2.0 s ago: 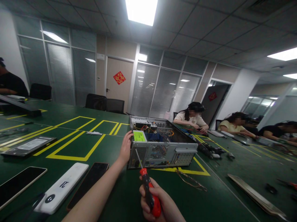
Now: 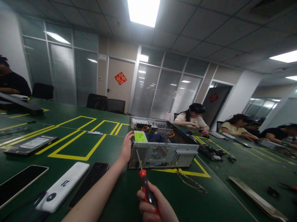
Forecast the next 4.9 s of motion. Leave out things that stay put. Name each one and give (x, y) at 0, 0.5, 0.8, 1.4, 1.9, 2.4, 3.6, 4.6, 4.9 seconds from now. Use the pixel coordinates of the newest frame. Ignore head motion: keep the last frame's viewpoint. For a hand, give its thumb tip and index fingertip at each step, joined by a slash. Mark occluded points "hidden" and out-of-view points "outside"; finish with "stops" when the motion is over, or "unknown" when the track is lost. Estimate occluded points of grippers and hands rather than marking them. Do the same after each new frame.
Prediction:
red and black screwdriver: (145, 183) (144, 183) (144, 184) (145, 183) (145, 184) (150, 185) (154, 183) (159, 183) (159, 182)
right hand: (148, 180)/(143, 192) (144, 179)/(141, 190) (144, 177)/(136, 184) (149, 176)/(141, 184) (144, 177)/(139, 187) (154, 181)/(144, 187) (154, 175)/(147, 181) (157, 177)/(156, 184) (161, 175)/(154, 180)

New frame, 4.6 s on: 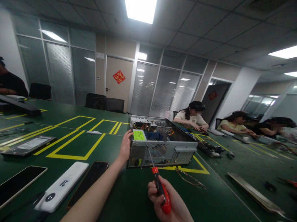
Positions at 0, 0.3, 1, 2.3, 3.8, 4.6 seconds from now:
right hand: (156, 174)/(156, 182) (161, 173)/(154, 178) (158, 173)/(153, 180) (157, 173)/(151, 177) (157, 173)/(154, 179) (162, 175)/(157, 182)

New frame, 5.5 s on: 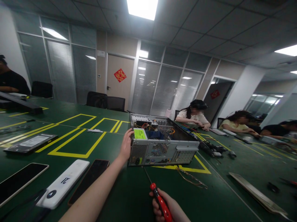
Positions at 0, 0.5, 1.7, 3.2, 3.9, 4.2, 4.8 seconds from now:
right hand: (157, 187)/(150, 195) (156, 186)/(150, 194) (162, 199)/(153, 192) (157, 195)/(152, 193) (158, 193)/(153, 193) (159, 201)/(154, 196) (161, 202)/(155, 196)

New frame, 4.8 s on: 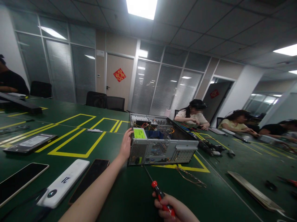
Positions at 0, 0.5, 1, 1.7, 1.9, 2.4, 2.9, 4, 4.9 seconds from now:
red and black screwdriver: (157, 190) (157, 190) (150, 193) (152, 191) (149, 194) (139, 194) (140, 193) (137, 191) (131, 192)
right hand: (160, 201)/(155, 195) (159, 199)/(155, 195) (161, 218)/(147, 192) (155, 205)/(148, 197) (157, 216)/(145, 201) (145, 215)/(135, 199) (145, 213)/(136, 198) (144, 214)/(131, 194) (138, 221)/(126, 196)

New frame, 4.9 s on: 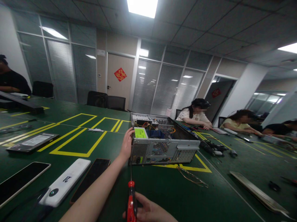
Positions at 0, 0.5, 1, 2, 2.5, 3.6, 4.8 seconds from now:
red and black screwdriver: (132, 192) (140, 191) (132, 192) (140, 196) (141, 194) (149, 192) (154, 191)
right hand: (139, 221)/(127, 195) (141, 198)/(133, 198) (137, 220)/(127, 198) (138, 219)/(135, 208) (140, 212)/(136, 204) (143, 193)/(144, 203) (152, 189)/(151, 203)

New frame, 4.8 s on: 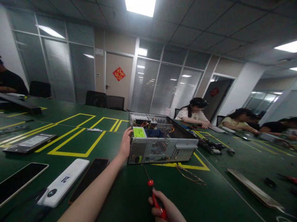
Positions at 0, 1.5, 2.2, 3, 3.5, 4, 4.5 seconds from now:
red and black screwdriver: (153, 190) (153, 190) (154, 190) (153, 191) (141, 192) stops
right hand: (151, 188)/(150, 202) (155, 186)/(148, 196) (155, 187)/(149, 197) (154, 186)/(150, 195) (136, 188)/(136, 194) (137, 186)/(136, 193) (139, 184)/(137, 191)

